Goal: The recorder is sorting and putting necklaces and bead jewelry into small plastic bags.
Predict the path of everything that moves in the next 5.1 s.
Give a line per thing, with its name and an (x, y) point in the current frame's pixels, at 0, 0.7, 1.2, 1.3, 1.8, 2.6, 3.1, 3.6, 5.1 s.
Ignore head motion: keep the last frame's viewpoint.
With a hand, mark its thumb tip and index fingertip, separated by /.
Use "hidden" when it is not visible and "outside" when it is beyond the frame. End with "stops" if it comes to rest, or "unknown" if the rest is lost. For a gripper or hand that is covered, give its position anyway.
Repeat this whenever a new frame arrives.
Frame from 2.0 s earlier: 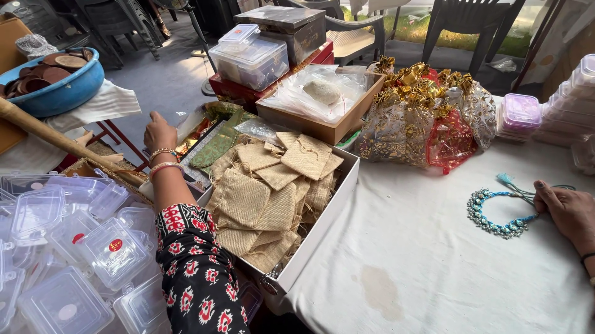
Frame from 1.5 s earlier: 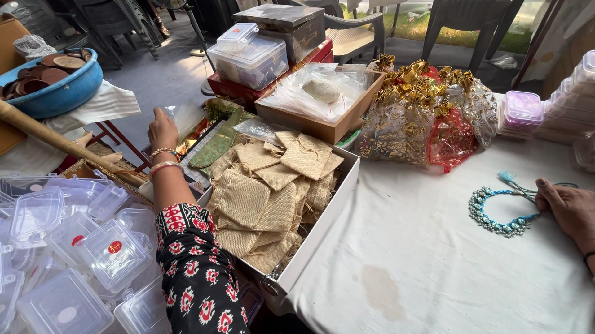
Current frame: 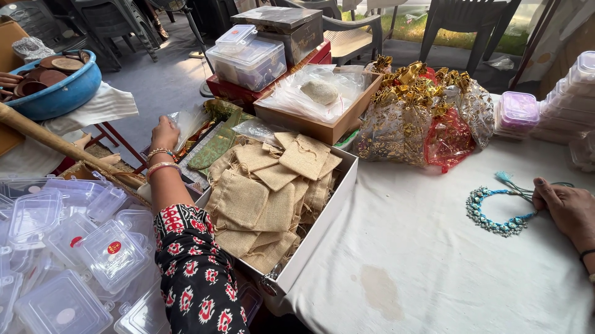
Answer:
bundle of clear plastic bags: (186, 123) (188, 126) (184, 127) (183, 127) (195, 126) (175, 116) (187, 83) (331, 82) (348, 63)
left hand: (177, 127)/(171, 125) (176, 126)/(172, 126) (170, 127)/(165, 124) (170, 125)/(165, 123) (204, 129)/(186, 122) (164, 120)/(158, 111) (170, 86)/(170, 81) (315, 77)/(309, 75) (333, 71)/(335, 59)
right hand: (536, 182)/(540, 208) (535, 181)/(539, 208) (532, 180)/(534, 207) (530, 180)/(533, 207) (526, 178)/(530, 204) (525, 177)/(528, 202) (522, 173)/(525, 197) (529, 157)/(527, 175) (467, 199)/(465, 172)

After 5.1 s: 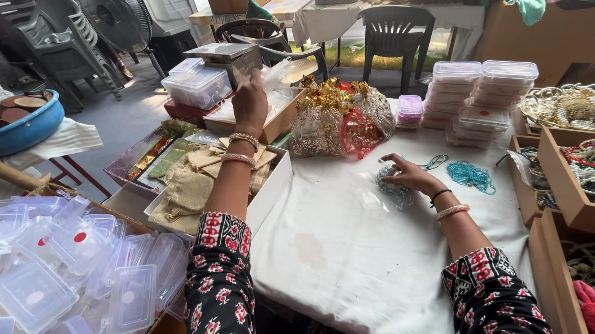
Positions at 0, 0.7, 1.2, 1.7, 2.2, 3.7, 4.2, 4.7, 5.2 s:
small clear plastic bag: (389, 195) (358, 178) (358, 178) (358, 178) (358, 178) (358, 178) (375, 189) (387, 197) (390, 181)
bundle of clear plastic bags: (271, 79) (263, 99) (268, 86) (280, 117) (261, 115) (238, 144) (259, 143) stops
left hand: (257, 85)/(257, 75) (265, 118)/(262, 103) (278, 96)/(275, 85) (279, 131)/(283, 124) (263, 121)/(267, 116) (273, 157)/(256, 145) (290, 113)/(281, 118) (378, 196)/(379, 170) (379, 163)/(377, 149)
right hand: (381, 181)/(380, 160) (369, 162)/(367, 151) (323, 141)/(322, 137) (320, 144)/(318, 140) (302, 104)/(296, 97) (273, 122)/(271, 118) (316, 98)/(315, 93) (411, 179)/(417, 180) (418, 162)/(420, 156)

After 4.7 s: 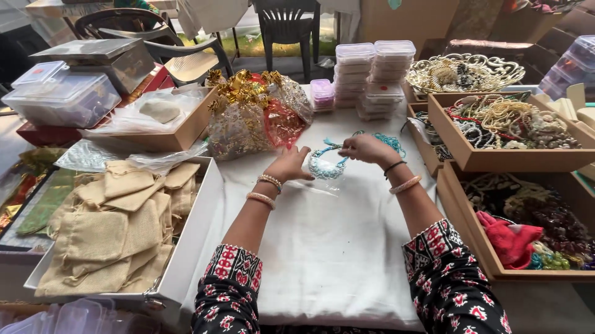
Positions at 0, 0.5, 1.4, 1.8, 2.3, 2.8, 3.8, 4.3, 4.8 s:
turquoise beaded necklace with cord: (326, 164) (326, 164) (326, 164) (326, 164) (335, 160) (334, 161) (331, 160) (325, 159) (349, 148)
small clear plastic bag: (323, 176) (322, 160) (311, 162) (312, 185) (294, 193) (268, 180) (271, 170) (291, 181) (316, 185)
left hand: (313, 178)/(307, 153) (307, 145)/(302, 133) (289, 137)/(288, 140) (314, 156)/(312, 137) (297, 164)/(295, 161) (316, 159)/(316, 152) (313, 158)/(315, 150) (305, 159)/(301, 154) (314, 161)/(320, 153)
right hand: (339, 154)/(343, 154) (341, 137)/(341, 131) (333, 155)/(328, 143) (322, 163)/(318, 161) (354, 145)/(350, 142) (352, 150)/(347, 147) (333, 155)/(337, 146) (323, 172)/(323, 149) (350, 151)/(350, 145)

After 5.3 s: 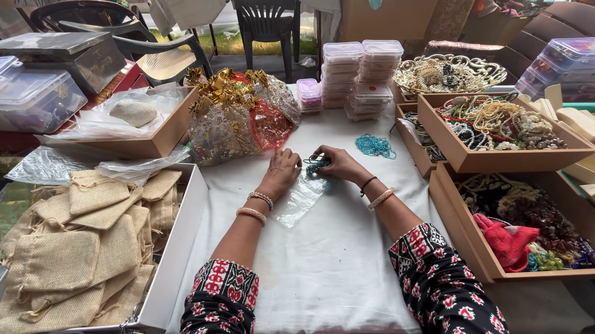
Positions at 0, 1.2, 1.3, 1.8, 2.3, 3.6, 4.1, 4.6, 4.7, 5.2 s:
turquoise beaded necklace with cord: (317, 167) (330, 150) (323, 153) (323, 175) (316, 179) (311, 174) (316, 175) (315, 178) (313, 180) (302, 184)
small clear plastic bag: (297, 198) (306, 201) (307, 204) (309, 206) (305, 204) (304, 202) (306, 200) (306, 200) (303, 202) (293, 204)
left hand: (299, 168)/(299, 162) (308, 169)/(304, 164) (309, 169)/(307, 162) (313, 172)/(311, 164) (309, 168)/(307, 161) (311, 167)/(303, 160) (311, 163)/(300, 158) (311, 162)/(300, 157) (309, 163)/(301, 157) (301, 165)/(293, 164)
right hand: (317, 171)/(313, 157) (326, 142)/(324, 142) (322, 145)/(316, 144) (319, 172)/(313, 170) (316, 172)/(308, 159) (317, 159)/(315, 148) (323, 155)/(323, 160) (310, 161)/(309, 157) (309, 173)/(304, 152) (309, 185)/(294, 157)

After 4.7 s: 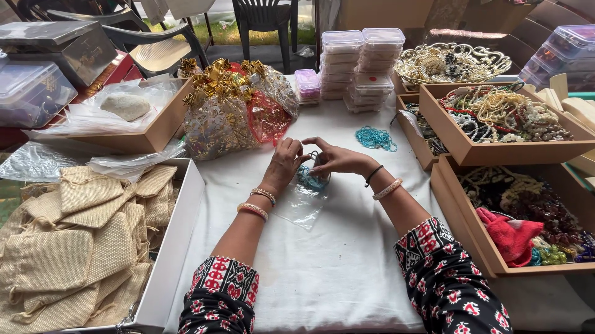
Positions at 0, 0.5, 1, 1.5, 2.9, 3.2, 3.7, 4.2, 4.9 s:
left hand: (309, 157)/(300, 152) (300, 160)/(292, 158) (298, 146)/(292, 148) (301, 147)/(296, 150) (298, 144)/(292, 147) (297, 143)/(293, 147) (296, 142)/(293, 145) (298, 143)/(294, 146) (301, 143)/(297, 147)
right hand: (309, 168)/(303, 146) (309, 180)/(293, 152) (318, 146)/(315, 143) (319, 169)/(317, 163) (304, 165)/(310, 153) (307, 164)/(312, 153) (309, 151)/(317, 147) (306, 173)/(304, 162) (307, 178)/(306, 171)

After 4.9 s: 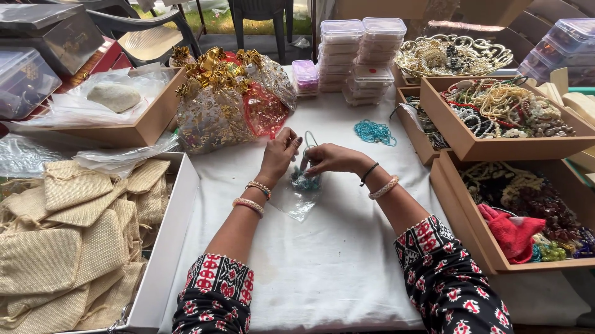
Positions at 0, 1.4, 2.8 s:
turquoise beaded necklace with cord: (305, 179) (304, 175) (308, 158)
small clear plastic bag: (300, 190) (300, 187) (310, 157)
left hand: (300, 138)/(295, 143) (296, 134)/(293, 137) (295, 154)/(289, 146)
right hand: (306, 174)/(305, 167) (302, 149)/(299, 149) (327, 156)/(316, 151)

